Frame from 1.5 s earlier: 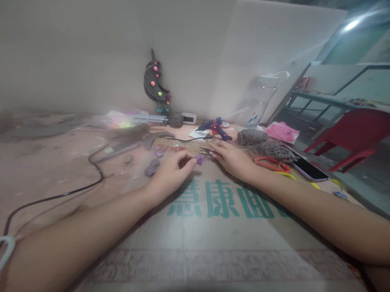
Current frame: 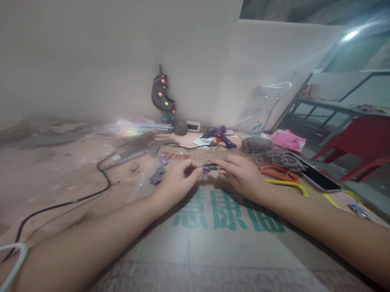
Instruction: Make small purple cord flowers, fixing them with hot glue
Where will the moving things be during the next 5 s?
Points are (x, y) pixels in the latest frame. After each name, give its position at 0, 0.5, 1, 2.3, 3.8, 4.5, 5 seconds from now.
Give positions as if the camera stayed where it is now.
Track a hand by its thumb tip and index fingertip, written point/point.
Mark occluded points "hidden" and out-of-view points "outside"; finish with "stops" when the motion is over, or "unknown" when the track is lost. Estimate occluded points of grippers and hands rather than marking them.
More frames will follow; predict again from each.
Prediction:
small purple cord flower: (205, 170) (206, 170) (204, 168) (205, 169) (204, 166) (206, 171) (197, 161)
small pink-handled thread snips: (213, 167) (213, 167) (225, 148) (215, 166) (218, 160) (218, 156) (225, 156)
strand of grey yarn: hidden hidden (208, 177) hidden (208, 177) (209, 185) (206, 192)
left hand: (203, 169)/(201, 176) (204, 169)/(202, 176) (201, 167)/(199, 174) (202, 167)/(201, 174) (201, 166)/(200, 173) (205, 169)/(204, 176) (192, 159)/(189, 168)
right hand: (220, 170)/(211, 163) (221, 170)/(212, 165) (231, 154)/(222, 146) (221, 168)/(213, 164) (224, 164)/(214, 155) (225, 161)/(215, 153) (222, 160)/(218, 157)

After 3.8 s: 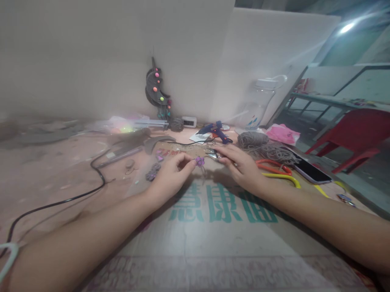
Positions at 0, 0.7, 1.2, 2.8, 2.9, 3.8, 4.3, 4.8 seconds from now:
small purple cord flower: (200, 161) (202, 166) (192, 156) (190, 155) (191, 155) (187, 154) (187, 151) (184, 148)
small pink-handled thread snips: (213, 155) (213, 151) (220, 151) (307, 90) (280, 107) (204, 153) stops
large scissors with red and yellow handles: (270, 171) (270, 171) (270, 171) (270, 171) (270, 171) (237, 165) (242, 186) (266, 180)
strand of grey yarn: (204, 172) (205, 180) (202, 187) (204, 165) (203, 165) (202, 165) (203, 176) (204, 175)
left hand: (196, 161)/(196, 168) (201, 164)/(199, 172) (187, 155)/(185, 163) (188, 154)/(187, 162) (189, 155)/(188, 163) (185, 153)/(185, 161) (183, 152)/(185, 159) (181, 149)/(183, 153)
right hand: (220, 159)/(210, 150) (220, 156)/(210, 148) (218, 155)/(214, 152) (299, 107)/(264, 95) (254, 122)/(240, 112) (238, 167)/(230, 162) (235, 186)/(226, 181) (224, 170)/(223, 173)

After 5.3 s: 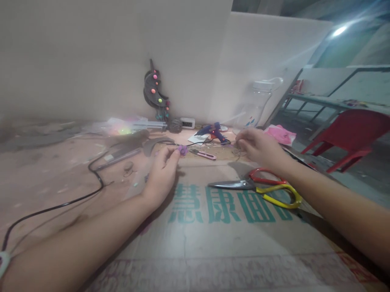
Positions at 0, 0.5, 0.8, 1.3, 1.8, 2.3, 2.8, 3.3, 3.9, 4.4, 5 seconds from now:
small purple cord flower: (183, 150) (197, 159) (197, 160) (194, 157) (198, 160) (200, 161) (199, 161) (198, 161) (202, 164) (200, 168) (200, 161)
strand of grey yarn: (214, 165) (205, 169) (205, 169) (205, 169) (205, 170) (206, 170) (207, 171) (205, 171) hidden hidden (208, 170)
left hand: (179, 150)/(181, 154) (190, 160)/(192, 163) (190, 159)/(192, 161) (189, 157)/(190, 162) (192, 160)/(193, 166) (195, 161)/(199, 162) (196, 164)/(196, 170) stops
right hand: (241, 144)/(237, 143) (213, 167)/(202, 150) (190, 171)/(188, 167) (210, 162)/(207, 163) (201, 161)/(203, 165) (203, 162)/(206, 167) (209, 158)/(204, 158) (207, 164)/(197, 162) (205, 161)/(205, 164) (203, 165)/(204, 168) (211, 152)/(209, 159)

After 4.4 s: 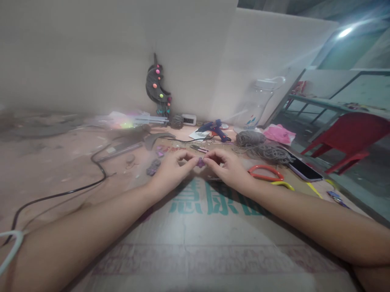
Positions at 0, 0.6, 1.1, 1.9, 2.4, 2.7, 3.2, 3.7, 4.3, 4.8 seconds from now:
small purple cord flower: (200, 162) (201, 156) (202, 158) (195, 152) (195, 152) (195, 153) (205, 166) (200, 159) (191, 150) (193, 153)
strand of grey yarn: hidden (208, 165) (208, 165) (207, 165) (206, 164) (236, 151) (229, 156) (222, 161) (226, 161) (222, 164)
left hand: (199, 159)/(199, 164) (200, 159)/(198, 166) (200, 158)/(201, 162) (192, 152)/(190, 158) (192, 153)/(191, 159) (193, 154)/(192, 159) (205, 166)/(202, 171) (199, 158)/(196, 165) (189, 151)/(187, 158) (193, 152)/(188, 160)
right hand: (204, 160)/(204, 163) (212, 148)/(210, 155) (205, 156)/(206, 160) (217, 150)/(214, 150) (212, 159)/(212, 162) (236, 124)/(238, 127) (208, 161)/(203, 161) (228, 152)/(226, 155) (264, 122)/(263, 125) (287, 131)/(267, 115)

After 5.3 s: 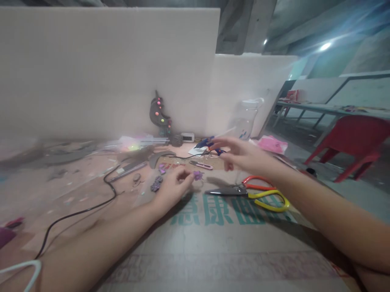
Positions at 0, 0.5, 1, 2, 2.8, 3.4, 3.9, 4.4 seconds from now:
small purple cord flower: (197, 175) (202, 180) (200, 178) (190, 168) (198, 176) (197, 173) stops
blue hot glue gun: (207, 143) (207, 143) (207, 143) (207, 143) (207, 143) (207, 143) (208, 141) (211, 134)
strand of grey yarn: (214, 181) hidden hidden (197, 178) (205, 178) (211, 179) stops
left hand: (194, 174)/(194, 179) (198, 180)/(198, 187) (197, 178)/(197, 183) (188, 167)/(188, 173) (197, 175)/(196, 180) (194, 173)/(194, 178) stops
right hand: (220, 155)/(211, 143) (199, 181)/(196, 181) (218, 183)/(200, 173) (204, 176)/(203, 180) (199, 175)/(201, 179) (221, 149)/(220, 145) (211, 148)/(213, 148) (214, 142)/(216, 140)

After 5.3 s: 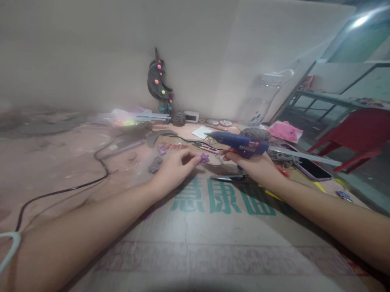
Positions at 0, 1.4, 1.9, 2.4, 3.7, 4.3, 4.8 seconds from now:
small purple cord flower: (204, 158) (199, 153) (199, 152) (198, 154) (199, 153) (197, 152) (197, 151)
blue hot glue gun: (239, 144) (235, 149) (234, 153) stops
left hand: (201, 157)/(200, 163) (197, 153)/(195, 159) (195, 153)/(194, 158) (195, 153)/(194, 158) (196, 153)/(194, 159) (195, 152)/(193, 157) (193, 151)/(192, 157)
right hand: (226, 152)/(226, 154) (226, 157)/(226, 158) (225, 159)/(228, 163) (222, 162)/(222, 160) (222, 159)/(223, 157) (223, 159)/(222, 155) (223, 161)/(225, 160)

